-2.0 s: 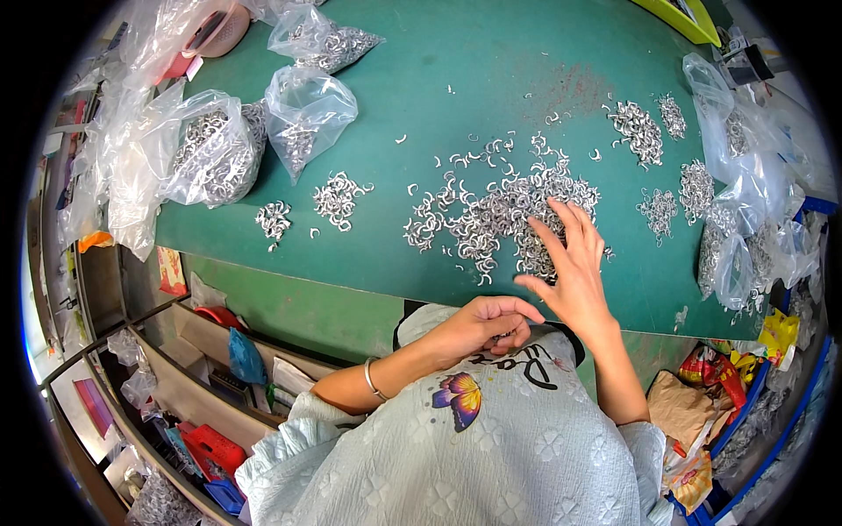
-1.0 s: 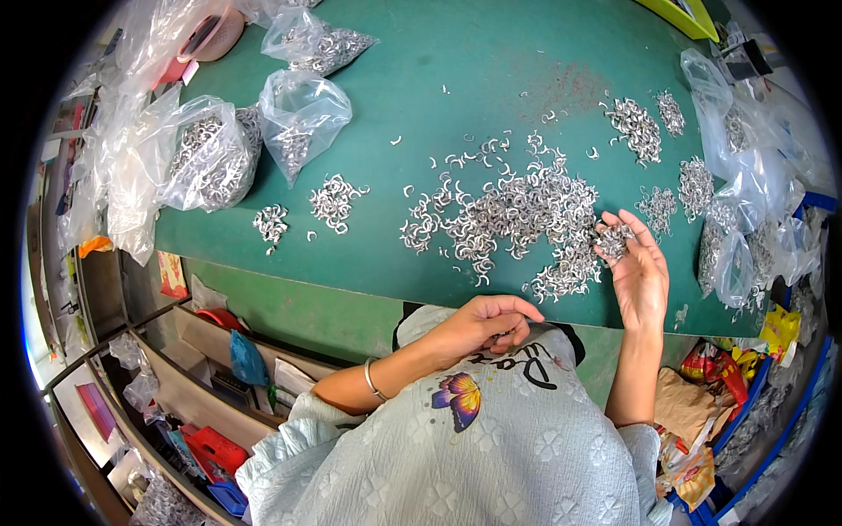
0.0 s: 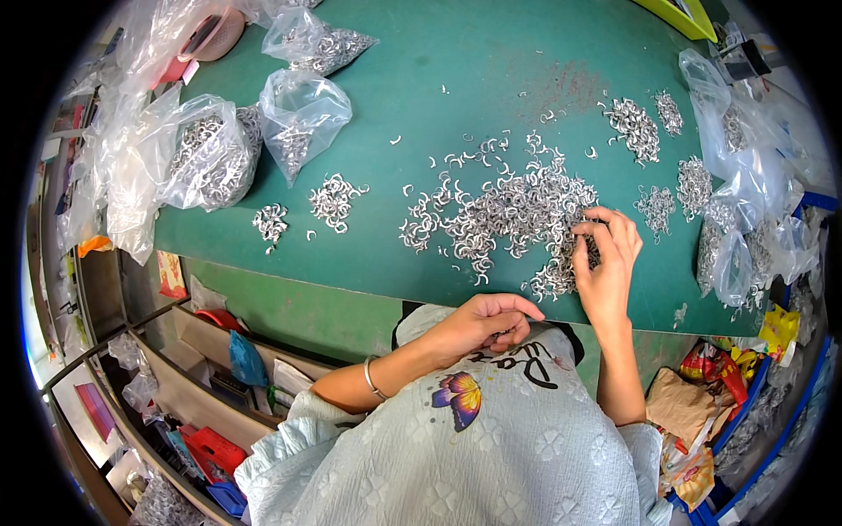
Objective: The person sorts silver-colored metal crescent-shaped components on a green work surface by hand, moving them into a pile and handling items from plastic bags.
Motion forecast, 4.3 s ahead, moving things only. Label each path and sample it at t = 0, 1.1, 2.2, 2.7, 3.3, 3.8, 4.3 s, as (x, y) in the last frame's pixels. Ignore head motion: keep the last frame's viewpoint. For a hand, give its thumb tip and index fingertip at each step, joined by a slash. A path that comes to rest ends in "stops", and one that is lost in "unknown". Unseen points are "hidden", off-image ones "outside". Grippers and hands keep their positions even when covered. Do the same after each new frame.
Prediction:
handful of thin metal pieces: hidden hidden (498, 313) (496, 323) (493, 335) stops
left hand: (522, 318)/(540, 320) (522, 316)/(541, 318) (515, 283)/(535, 291) (515, 330)/(532, 333) (508, 308)/(530, 316) (510, 313)/(529, 309) (504, 318)/(525, 315)
right hand: (578, 240)/(577, 230) (558, 236)/(558, 226) (537, 291)/(539, 285) (560, 287)/(564, 275) (531, 285)/(534, 278) (559, 278)/(557, 271) (498, 268)/(505, 258)

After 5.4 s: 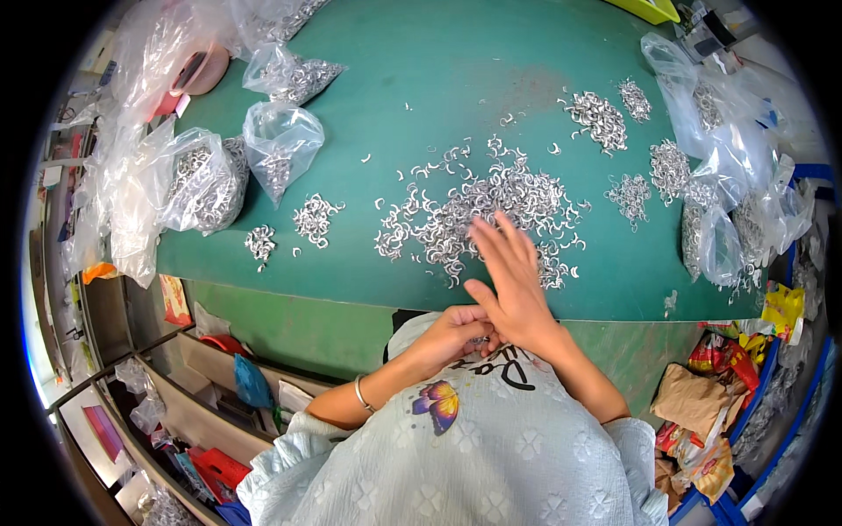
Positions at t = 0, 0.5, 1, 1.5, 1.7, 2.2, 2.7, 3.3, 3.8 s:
handful of thin metal pieces: (482, 343) (482, 334) (489, 331) (491, 330) (494, 329) (489, 315) hidden hidden (484, 329)
left hand: (489, 328)/(502, 331) (498, 316)/(519, 316) (505, 313)/(525, 314) (507, 312)/(527, 313) (509, 309)/(529, 310) (496, 286)/(520, 284) (504, 331)/(518, 337) (493, 320)/(505, 324) (497, 305)/(515, 300)
right hand: (469, 283)/(476, 231) (573, 233)/(576, 221) (579, 232)/(581, 229) (569, 244)/(571, 232) (563, 249)/(563, 238) (523, 297)/(521, 288) (498, 294)/(494, 253) (470, 325)/(447, 297) (509, 279)/(489, 264)

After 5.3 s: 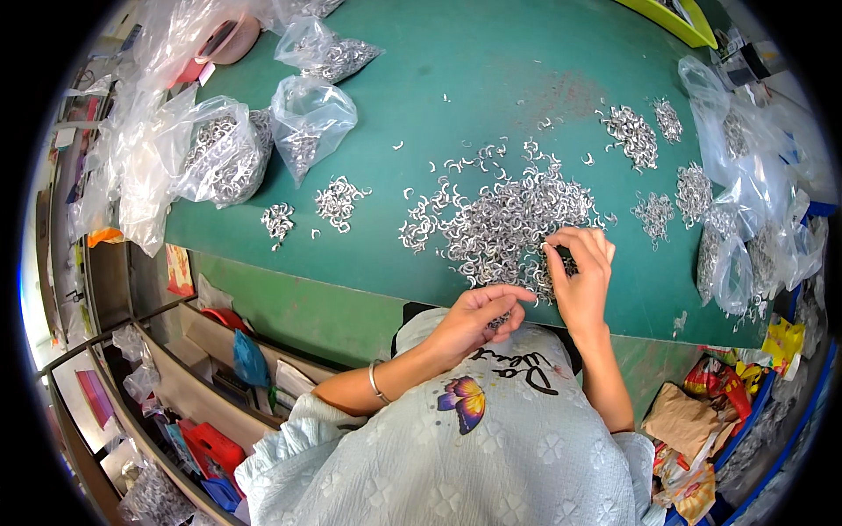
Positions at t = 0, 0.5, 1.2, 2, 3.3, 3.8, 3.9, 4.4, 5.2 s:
handful of thin metal pieces: (499, 321) (501, 332) (501, 343) hidden hidden hidden hidden hidden (497, 312)
left hand: (513, 296)/(533, 300) (516, 305)/(534, 316) (519, 326)/(541, 326) (516, 312)/(534, 323) (512, 307)/(533, 307) (512, 305)/(533, 307) (512, 305)/(533, 306) (511, 304)/(532, 306) (512, 285)/(534, 290)
right hand: (547, 250)/(552, 244) (516, 288)/(513, 267) (526, 267)/(523, 251) (552, 252)/(555, 232) (546, 236)/(548, 223) (540, 217)/(544, 212) (544, 218)/(548, 212) (538, 216)/(541, 212) (532, 263)/(532, 257)

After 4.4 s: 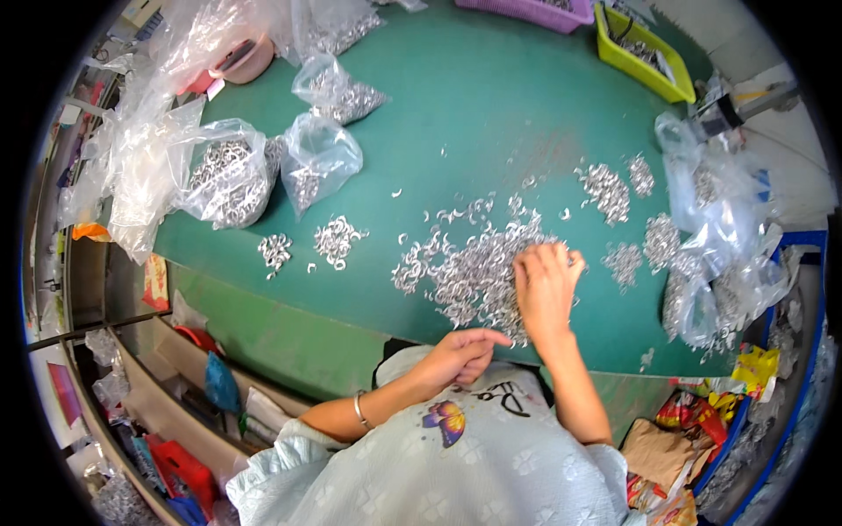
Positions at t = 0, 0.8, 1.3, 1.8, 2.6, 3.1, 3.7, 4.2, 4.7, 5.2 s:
left hand: (491, 342)/(509, 344) (492, 325)/(512, 330) (492, 333)/(512, 328) (487, 330)/(506, 324) (488, 330)/(507, 324) (485, 313)/(507, 309) (486, 323)/(507, 316) (489, 319)/(510, 316) (485, 315)/(507, 314) (487, 326)/(509, 319)
right hand: (518, 264)/(521, 260) (512, 306)/(512, 301) (542, 271)/(552, 245) (507, 332)/(500, 287) (530, 232)/(537, 228) (508, 302)/(507, 292) (530, 241)/(532, 239) (510, 237)/(508, 223) (507, 307)/(498, 286) (570, 299)/(590, 270)

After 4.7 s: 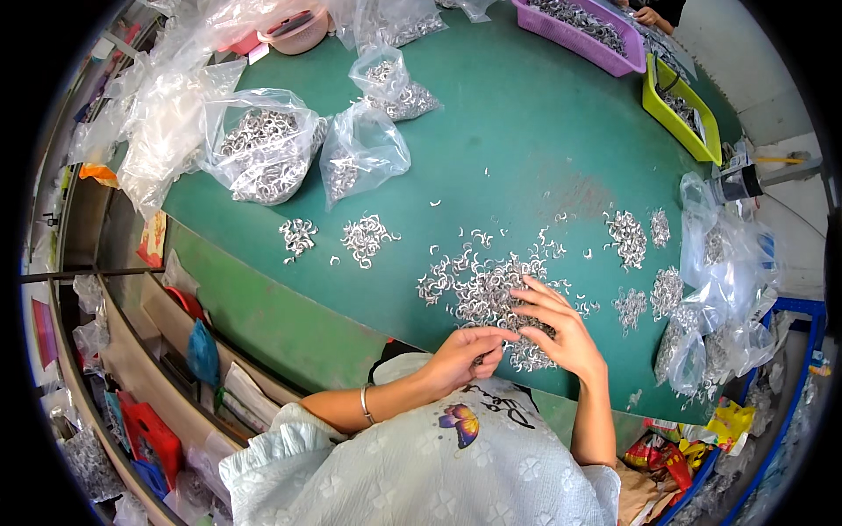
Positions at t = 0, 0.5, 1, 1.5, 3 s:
left hand: (499, 336)/(518, 338) (499, 347)/(519, 343) (487, 344)/(513, 343) (491, 357)/(511, 348) (504, 336)/(527, 330)
right hand: (520, 331)/(515, 310) (576, 332)/(599, 308) (502, 328)/(512, 288) (540, 366)/(582, 335) (550, 315)/(554, 313)

